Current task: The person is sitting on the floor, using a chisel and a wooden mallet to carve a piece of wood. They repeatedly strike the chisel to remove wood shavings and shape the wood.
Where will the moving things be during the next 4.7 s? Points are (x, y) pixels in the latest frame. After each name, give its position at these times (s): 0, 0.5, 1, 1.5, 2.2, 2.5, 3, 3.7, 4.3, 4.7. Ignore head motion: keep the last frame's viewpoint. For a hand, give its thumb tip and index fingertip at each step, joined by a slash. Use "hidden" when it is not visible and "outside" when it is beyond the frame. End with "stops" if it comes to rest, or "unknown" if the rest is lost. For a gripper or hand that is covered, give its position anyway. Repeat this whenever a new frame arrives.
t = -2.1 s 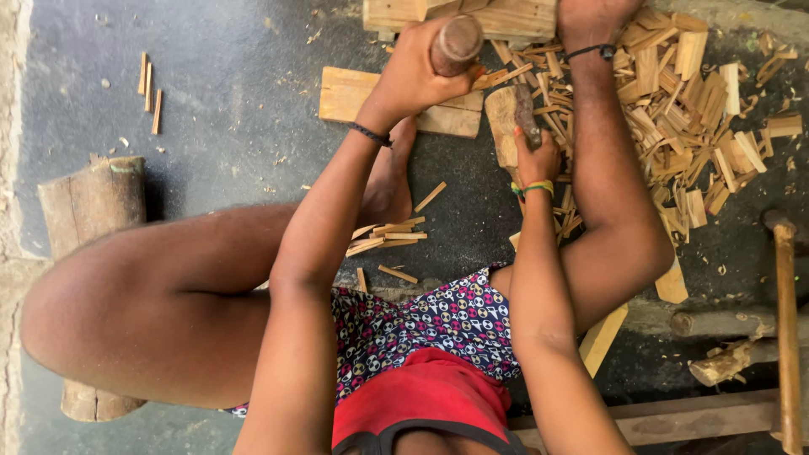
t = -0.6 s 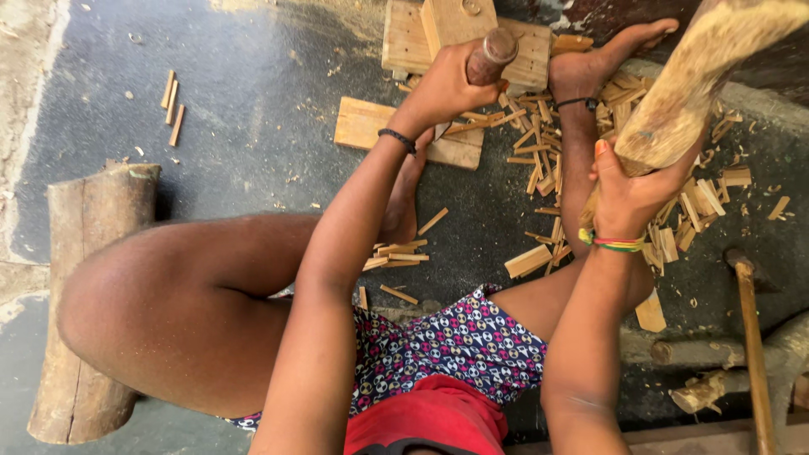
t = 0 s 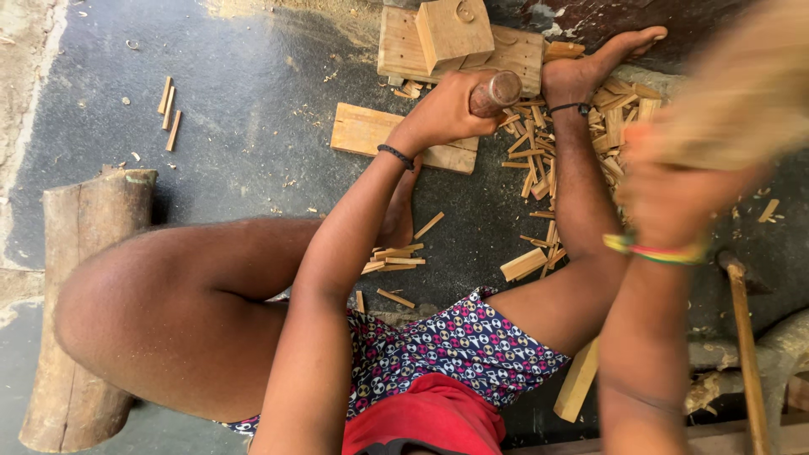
wooden-handled chisel: (480, 102) (456, 116) (445, 87) (408, 70) (411, 83) (414, 88) (411, 90) (425, 87) (438, 95) (443, 97)
wooden mallet: (714, 120) (688, 93) (526, 181) (516, 184) stops
left hand: (495, 124)/(499, 96) (474, 138)/(474, 109) (465, 108)/(465, 97) (439, 77)/(427, 70) (445, 91)/(432, 85) (445, 97)/(434, 92) (444, 102)/(433, 96) (455, 101)/(443, 99) (467, 117)/(458, 107) (470, 111)/(458, 102)
right hand: (627, 126)/(688, 83) (607, 142)/(709, 86) (523, 126)/(589, 109) (574, 25)/(669, 37) (579, 26)/(674, 23) (578, 32)/(666, 26) (575, 34)/(656, 33) (595, 27)/(658, 33) (613, 28)/(665, 34) (587, 23)/(665, 23)

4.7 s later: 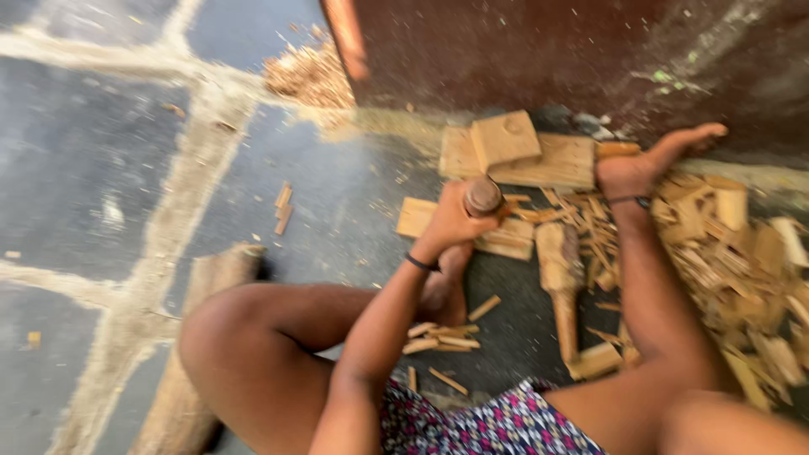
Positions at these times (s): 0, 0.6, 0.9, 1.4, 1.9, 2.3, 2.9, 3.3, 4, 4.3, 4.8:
wooden-handled chisel: (480, 202) (494, 218) (504, 226) (505, 229) (481, 204) (501, 196) (502, 195) (508, 199) (515, 199) (515, 195) (504, 195)
wooden mallet: (560, 278) (560, 278) (560, 278) (560, 278) (560, 278) (560, 278) (548, 282) (560, 283) (697, 222) (688, 241) (501, 179)
left hand: (506, 214)/(495, 207) (518, 242)/(512, 225) (527, 245)/(516, 233) (530, 248)/(516, 236) (507, 220)/(503, 211) (518, 213)/(517, 197) (520, 211)/(516, 194) (524, 217)/(526, 195) (527, 219)/(529, 199) (526, 215)/(524, 199) (516, 214)/(519, 197)
right hand: (634, 136)/(718, 130) (675, 129)/(716, 124) (686, 120)/(703, 140) (671, 125)/(716, 137) (638, 144)/(708, 134) (618, 154)/(704, 136) (600, 203)/(662, 186) (559, 312)/(581, 311) (669, 269)/(732, 248) (706, 257)/(792, 238) (586, 241)/(650, 169)

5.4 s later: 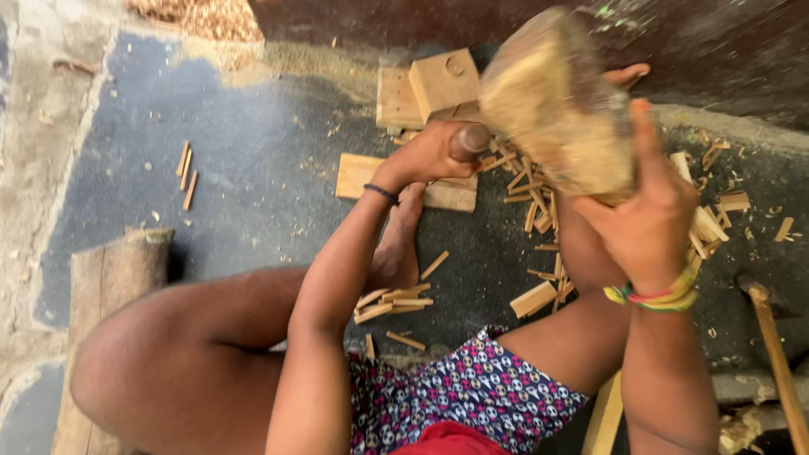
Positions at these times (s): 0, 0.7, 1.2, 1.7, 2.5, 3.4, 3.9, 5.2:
wooden-handled chisel: (463, 148) (454, 151) (452, 157) (447, 160) hidden (441, 122) (465, 135) (335, 121)
wooden mallet: (569, 126) (608, 115) (551, 105) (503, 132) (466, 137) (521, 193) (511, 192) (526, 211)
left hand: (475, 170)/(477, 143) (465, 178)/(470, 152) (461, 181)/(468, 157) (454, 183)/(465, 156) (449, 180)/(456, 159) (478, 132)/(462, 122) (509, 145)/(492, 137) (346, 101)/(333, 106)
right hand: (568, 183)/(642, 100) (572, 169)/(656, 99) (546, 176)/(605, 100) (517, 190)/(560, 111) (500, 180)/(527, 112) (509, 225)/(545, 200) (517, 205)/(529, 197) (442, 211)/(447, 208)

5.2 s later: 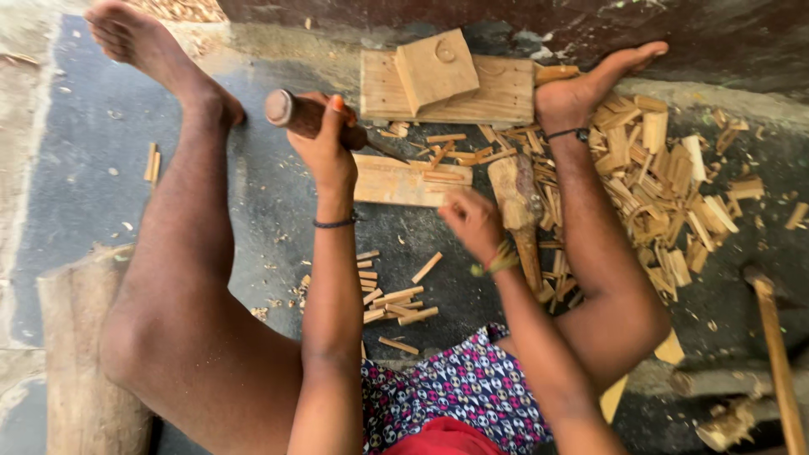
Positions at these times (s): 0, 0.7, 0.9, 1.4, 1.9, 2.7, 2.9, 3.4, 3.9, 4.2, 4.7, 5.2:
wooden-handled chisel: (324, 123) (317, 119) (316, 115) (320, 120) (327, 122) (324, 118) (320, 122) (314, 107) (316, 122) (309, 120) (369, 127) (364, 124)
thin split wood strip: (444, 177) (444, 187) (431, 218) (395, 268) stops
small bunch of wood strips: (446, 139) (446, 139) (446, 139) (446, 139) (446, 139) (448, 135) (451, 142) (464, 209) (388, 278) stops
left hand: (335, 100)/(321, 105) (334, 95)/(325, 103) (332, 92)/(321, 100) (338, 98)/(328, 109) (343, 97)/(337, 109) (340, 99)/(333, 110) (340, 99)/(331, 110) (342, 89)/(330, 99) (338, 96)/(324, 104) (336, 96)/(319, 103) (395, 111)/(373, 107) (385, 110)/(365, 106)
right hand: (440, 209)/(445, 206) (453, 179)/(457, 165) (438, 230)/(443, 219) (467, 166)/(469, 158) (456, 171)/(460, 166) (459, 150)/(459, 131) (456, 156)/(462, 143) (455, 212)/(465, 201) (434, 258)/(439, 243) (451, 250)/(455, 232) (727, 248)/(718, 245) (597, 135)/(604, 138)

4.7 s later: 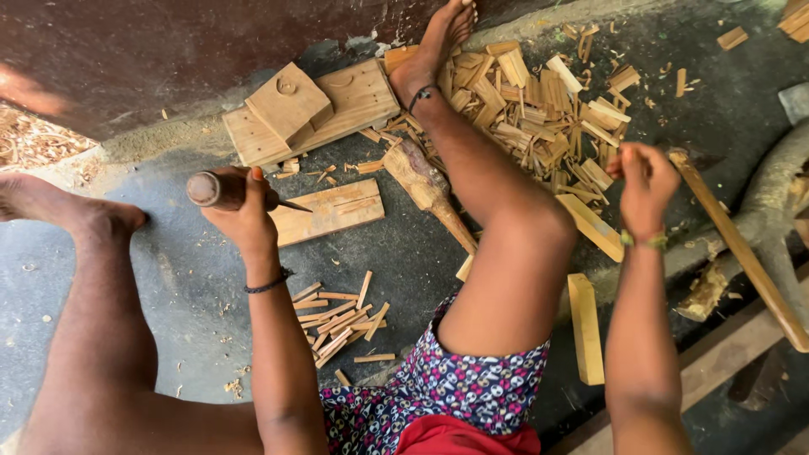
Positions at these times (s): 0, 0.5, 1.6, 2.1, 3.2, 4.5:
wooden-handled chisel: (239, 192) (239, 190) (252, 197) (245, 207) (250, 217) (239, 307)
pale flat wood offcut: hidden hidden (531, 98) (549, 123) hidden hidden
left hand: (254, 168)/(235, 174) (253, 170)/(234, 175) (274, 178)/(255, 180) (264, 183)/(243, 187) (271, 201)/(254, 205) (280, 272)/(253, 278)
right hand: (618, 151)/(611, 151) (483, 97)/(492, 97) (550, 102)/(553, 83) (554, 145)/(560, 138) (495, 71)/(502, 58) (502, 141)/(505, 126)

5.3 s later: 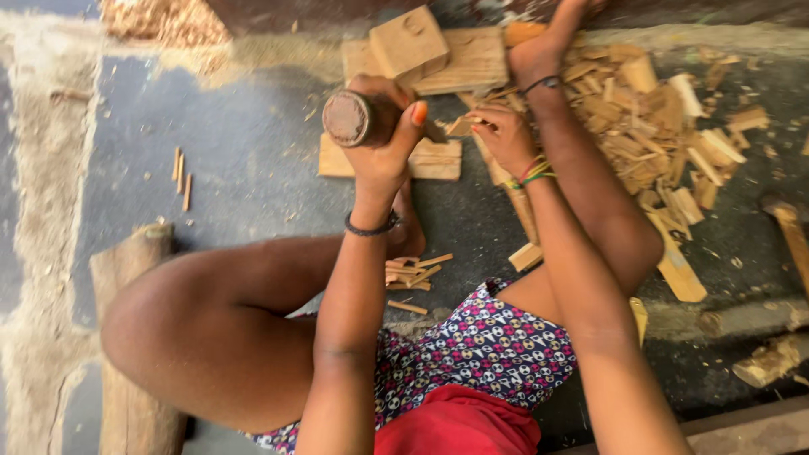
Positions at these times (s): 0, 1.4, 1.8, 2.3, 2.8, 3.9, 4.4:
wooden-handled chisel: (375, 120) (357, 111) (368, 104) (447, 118) (445, 112) (444, 99) hidden
wooden mallet: (512, 190) (512, 190) (512, 190) (516, 161) (523, 159) (615, 125) (502, 119)
small wood slat: (465, 125) (419, 145) (438, 150) hidden hidden hidden hidden
left hand: (422, 106)/(398, 104) (391, 93)/(374, 93) (410, 86)/(393, 90) (470, 126)/(455, 112) (475, 120)/(455, 106) (471, 114)/(463, 97) (482, 133)/(479, 103)
right hand: (475, 127)/(471, 117) (428, 152)/(421, 143) (456, 153)/(455, 145) (517, 172)/(542, 164) (515, 186)/(556, 174) (560, 174)/(613, 140) (540, 150)/(590, 85)

